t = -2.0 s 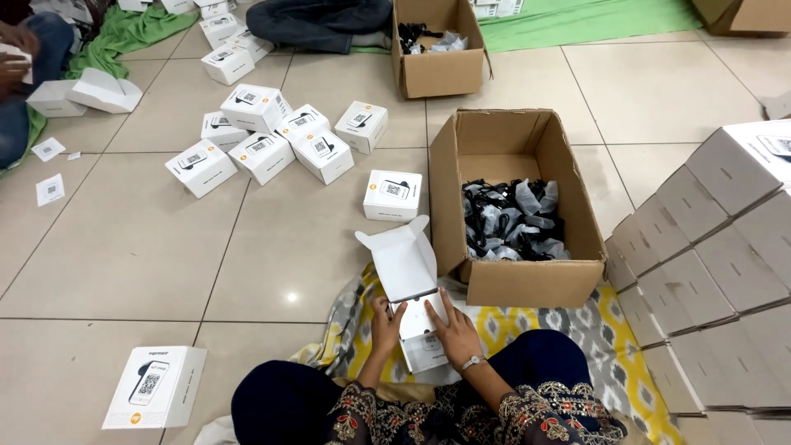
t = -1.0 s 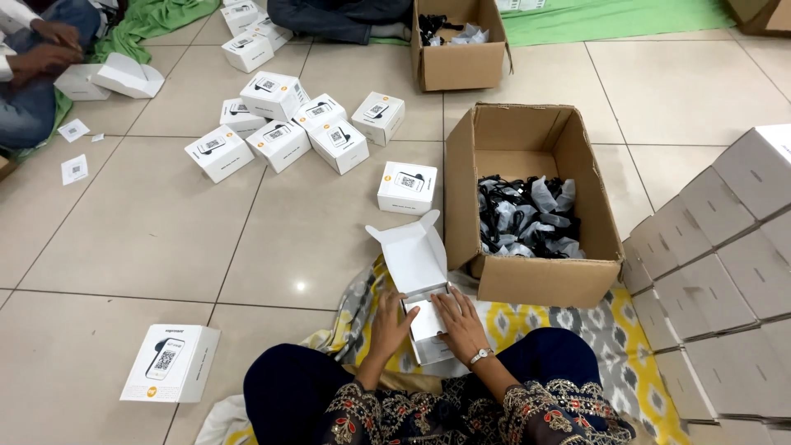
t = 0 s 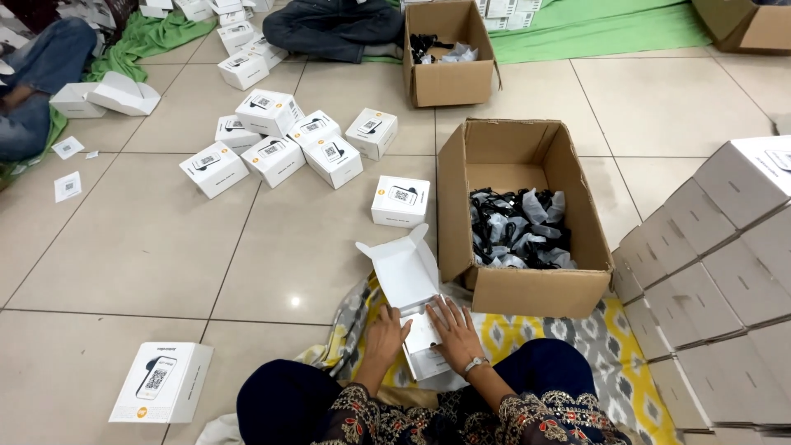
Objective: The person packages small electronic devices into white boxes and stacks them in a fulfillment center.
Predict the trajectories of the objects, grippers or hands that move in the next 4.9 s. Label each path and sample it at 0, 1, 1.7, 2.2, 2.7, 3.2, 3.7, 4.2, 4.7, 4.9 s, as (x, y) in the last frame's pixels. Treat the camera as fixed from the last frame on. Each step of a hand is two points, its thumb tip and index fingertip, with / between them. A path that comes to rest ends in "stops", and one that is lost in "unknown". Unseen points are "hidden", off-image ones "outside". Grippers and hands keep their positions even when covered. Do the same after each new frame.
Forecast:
white JioVoiceBox product box: (424, 339) (428, 338) (435, 345) (436, 347) (424, 351) (419, 343) (426, 331) (426, 323) (423, 321) (429, 332)
left hand: (411, 322)/(393, 316) (362, 289)/(393, 282) (396, 303)/(402, 299) (403, 324)/(389, 312) (403, 332)/(390, 317) (395, 325)/(383, 313) (415, 326)/(390, 321) (412, 315)/(399, 298) (409, 322)/(394, 290) (417, 334)/(400, 302)
right hand: (433, 352)/(426, 306) (438, 348)/(435, 312) (471, 331)/(463, 330) (491, 317)/(462, 321) (445, 346)/(446, 328) (440, 339)/(441, 327) (457, 321)/(449, 322) (447, 312)/(443, 297) (434, 323)/(442, 291) (439, 349)/(448, 307)

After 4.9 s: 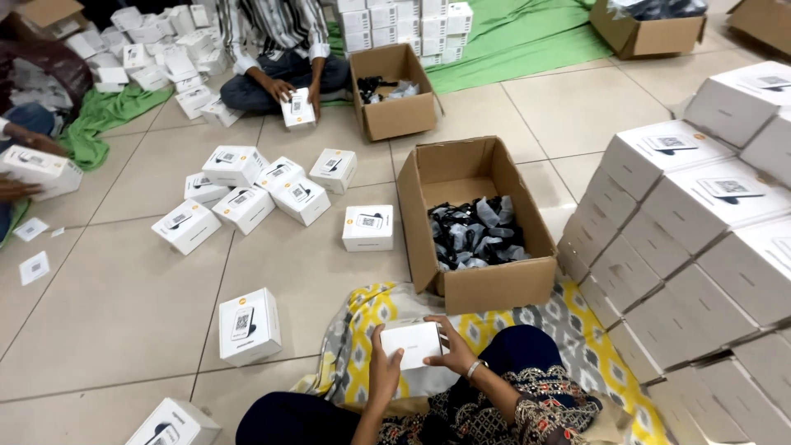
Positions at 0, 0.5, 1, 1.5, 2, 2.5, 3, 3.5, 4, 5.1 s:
white JioVoiceBox product box: (412, 344) (604, 224) outside outside outside outside hidden hidden hidden hidden
white JioVoiceBox product box: (250, 326) (250, 326) (250, 326) (250, 326) (250, 326) (250, 326) (250, 326) (281, 294) (383, 299) (418, 339)
left hand: (402, 349)/(381, 322) (564, 263)/(547, 221) outside outside outside (472, 296)/(466, 271) (322, 314)/(284, 309) (301, 299)/(252, 303) (373, 305)/(364, 305) (395, 335)/(385, 340)
right hand: (424, 359)/(425, 318) (599, 288)/(628, 244) outside outside outside (486, 332)/(489, 300) (395, 376)/(363, 331) (386, 330)/(357, 322) (391, 365)/(396, 328) (456, 341)/(442, 345)

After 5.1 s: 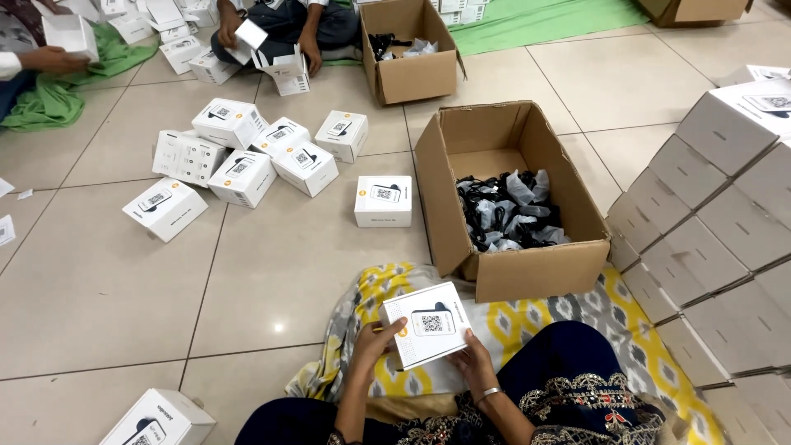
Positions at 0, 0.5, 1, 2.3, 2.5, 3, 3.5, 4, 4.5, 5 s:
white JioVoiceBox product box: (428, 325) (412, 328) (410, 330) (402, 300) (406, 305) (402, 324) stops
left hand: (403, 322)/(390, 326) (391, 315)/(376, 314) (380, 310)/(360, 306) (393, 316)/(387, 301) (392, 313)/(386, 311) (339, 298)/(371, 300) (360, 323)/(373, 279) (372, 331)/(369, 306) (369, 318)/(359, 300) (379, 317)/(370, 304)
right hand: (471, 330)/(453, 332) (438, 350)/(438, 347) (441, 346)/(455, 347) (408, 344)/(404, 308) (410, 349)/(410, 324) (421, 371)/(408, 352) (416, 379)/(418, 370) (399, 379)/(394, 346) (413, 330)/(392, 300) (414, 346)/(405, 330)

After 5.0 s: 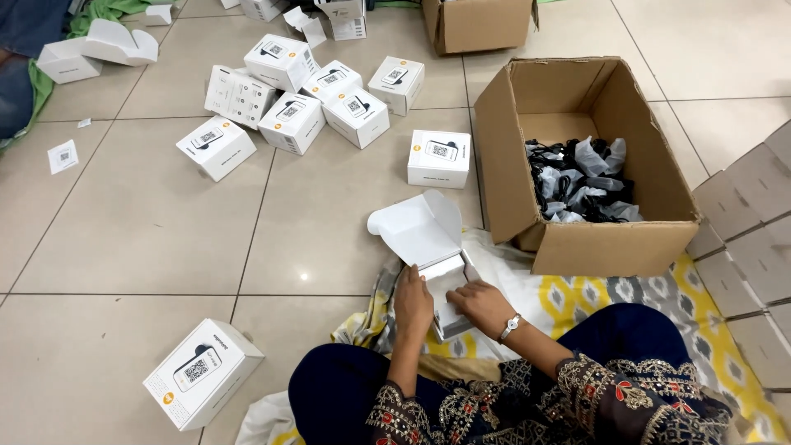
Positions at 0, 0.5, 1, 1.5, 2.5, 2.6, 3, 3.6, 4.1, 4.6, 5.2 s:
plastic-wrapped black adapter with cable: hidden hidden hidden hidden (552, 189) (556, 185) (569, 206) (490, 311) (478, 300) (466, 288) (453, 283)
left hand: (423, 278)/(413, 265) (435, 289)/(430, 276) (484, 257)/(484, 241) (523, 198)/(518, 199) (531, 199)/(526, 199) (538, 190)/(533, 190) (576, 197)/(554, 216) (439, 286)/(426, 283) (474, 286)/(466, 276) (459, 270)/(455, 269) (445, 275)/(437, 270)
right hand: (457, 311)/(450, 294) (451, 328)/(445, 318) (568, 239)/(580, 215) (589, 235)/(595, 208) (595, 226)/(596, 209) (594, 227)/(596, 209) (602, 233)/(603, 220) (504, 302)/(497, 292) (506, 294)/(504, 293) (471, 301)/(468, 271) (451, 300)/(446, 265)

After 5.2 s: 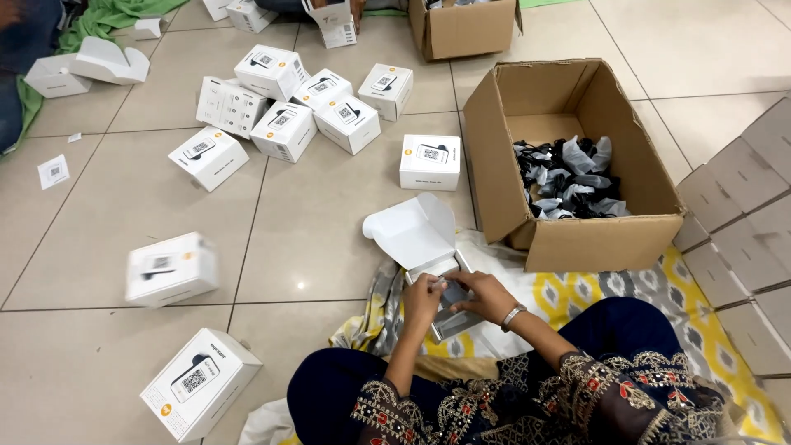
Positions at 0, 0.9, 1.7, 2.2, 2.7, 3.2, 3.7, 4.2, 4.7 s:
white JioVoiceBox product box: (442, 294) (448, 299) (449, 298) (449, 298) (453, 300) (456, 302) (453, 295) (455, 291) (458, 302)
left hand: (444, 283)/(436, 279) (426, 305)/(420, 280) (429, 305)/(432, 302) (432, 303)/(429, 298) (435, 306)/(424, 287) (449, 331)/(420, 289) (446, 303)/(417, 273) (434, 278)/(409, 266) (437, 281)/(422, 277)
right hand: (452, 308)/(445, 274) (450, 315)/(451, 288) (453, 304)/(452, 281) (454, 303)/(454, 287) (463, 324)/(454, 293) (455, 300)/(456, 293) (466, 323)/(453, 268) (475, 308)/(467, 260) (471, 311)/(460, 275)

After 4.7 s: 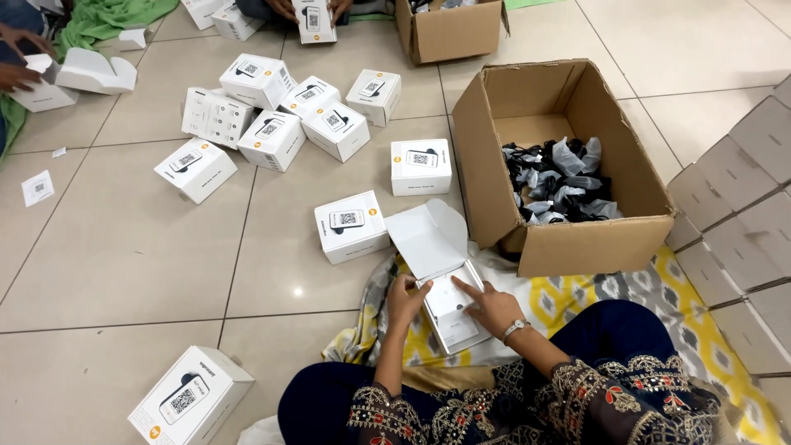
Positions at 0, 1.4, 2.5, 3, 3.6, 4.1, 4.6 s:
white JioVoiceBox product box: (452, 304) (451, 292) (447, 300) (451, 273) (447, 262) (447, 269) (619, 197)
left hand: (431, 283)/(416, 280) (391, 264)/(412, 250) (433, 300)/(416, 302) (414, 273)/(412, 266) (421, 272)/(408, 253) (441, 299)/(411, 251) (580, 259)/(562, 198)
right hand: (466, 313)/(453, 276) (489, 290)/(485, 278) (470, 303)/(477, 290) (497, 267)/(481, 259) (483, 258)/(477, 245) (471, 301)/(475, 249) (636, 275)/(671, 225)

